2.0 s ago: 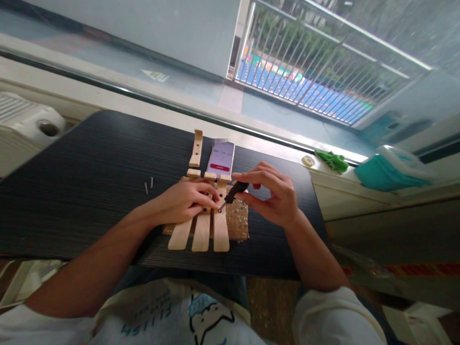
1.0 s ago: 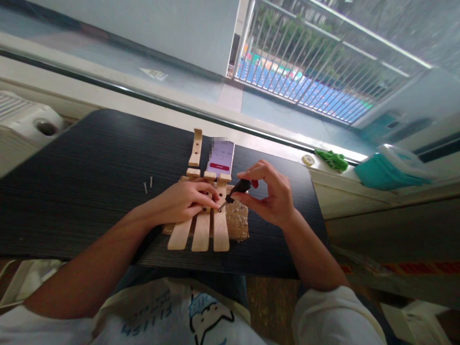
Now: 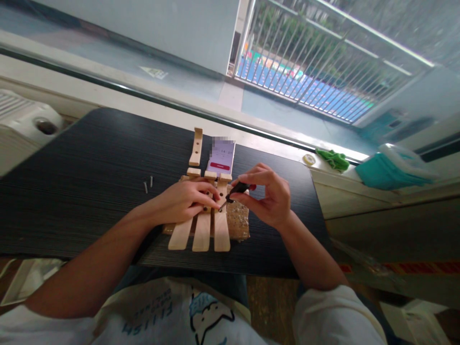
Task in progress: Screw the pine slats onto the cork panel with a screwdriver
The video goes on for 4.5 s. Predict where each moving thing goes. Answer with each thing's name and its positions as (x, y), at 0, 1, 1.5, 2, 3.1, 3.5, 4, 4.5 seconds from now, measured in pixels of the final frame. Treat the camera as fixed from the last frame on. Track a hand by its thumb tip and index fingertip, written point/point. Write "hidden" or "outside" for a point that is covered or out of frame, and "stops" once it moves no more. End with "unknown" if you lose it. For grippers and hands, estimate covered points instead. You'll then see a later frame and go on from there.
right hand: (230, 198)/(238, 184) (237, 194)/(226, 179) (235, 194)/(229, 178) (231, 197)/(232, 178) (235, 194)/(231, 180) (243, 195)/(235, 185) (240, 194)/(232, 179) (237, 196)/(230, 180)

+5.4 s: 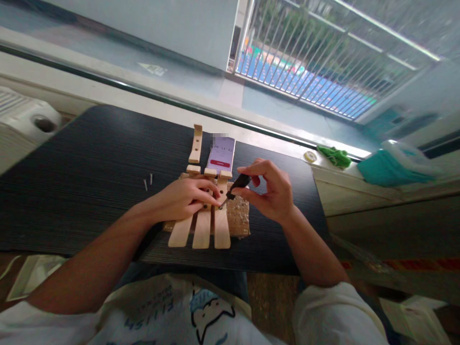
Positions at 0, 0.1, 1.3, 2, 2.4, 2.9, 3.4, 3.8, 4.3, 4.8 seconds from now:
right hand: (231, 192)/(237, 176) (231, 191)/(237, 175) (241, 190)/(229, 177) (237, 188)/(234, 171) (235, 188)/(238, 172) (233, 189)/(243, 176) (231, 189)/(237, 168) (246, 185)/(231, 173) (242, 187)/(234, 176) (240, 185)/(235, 172)

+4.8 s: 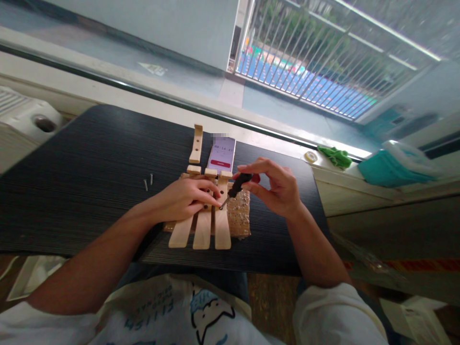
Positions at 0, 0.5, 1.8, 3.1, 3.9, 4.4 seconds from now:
right hand: (241, 185)/(236, 172) (237, 189)/(240, 173) (233, 189)/(247, 177) (242, 190)/(240, 172) (236, 195)/(236, 178) (237, 193)/(240, 178)

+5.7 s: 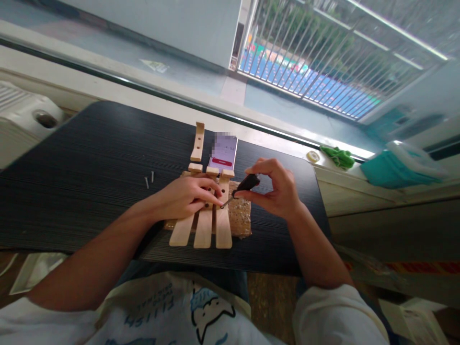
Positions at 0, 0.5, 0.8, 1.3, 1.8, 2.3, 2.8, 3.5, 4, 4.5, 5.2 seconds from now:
right hand: (234, 197)/(246, 177) (234, 195)/(238, 177) (250, 189)/(237, 177) (247, 190)/(243, 175) (240, 194)/(245, 176) (237, 191)/(244, 172) (247, 188)/(233, 175) (244, 192)/(237, 178) (241, 193)/(240, 179) (238, 198)/(241, 181) (235, 199)/(242, 182)

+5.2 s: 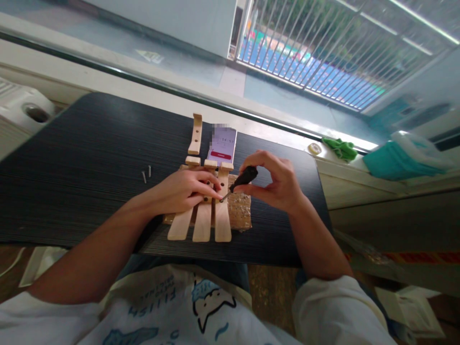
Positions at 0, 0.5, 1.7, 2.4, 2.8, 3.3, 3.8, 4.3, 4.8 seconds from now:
right hand: (233, 192)/(241, 174) (238, 187)/(234, 171) (242, 187)/(238, 171) (237, 193)/(238, 175) (234, 191)/(240, 173) (243, 186)/(233, 172) (245, 185)/(236, 173) (241, 187)/(239, 171) (237, 193)/(241, 174)

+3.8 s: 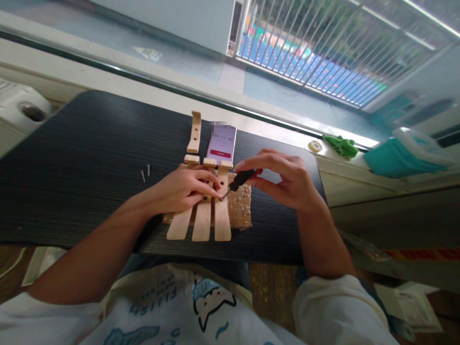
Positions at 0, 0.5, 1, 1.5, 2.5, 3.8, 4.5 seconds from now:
right hand: (245, 183)/(236, 171) (241, 185)/(239, 170) (237, 192)/(241, 172) (235, 192)/(241, 172) (249, 178)/(235, 168) (238, 188)/(241, 172) (253, 180)/(233, 171)

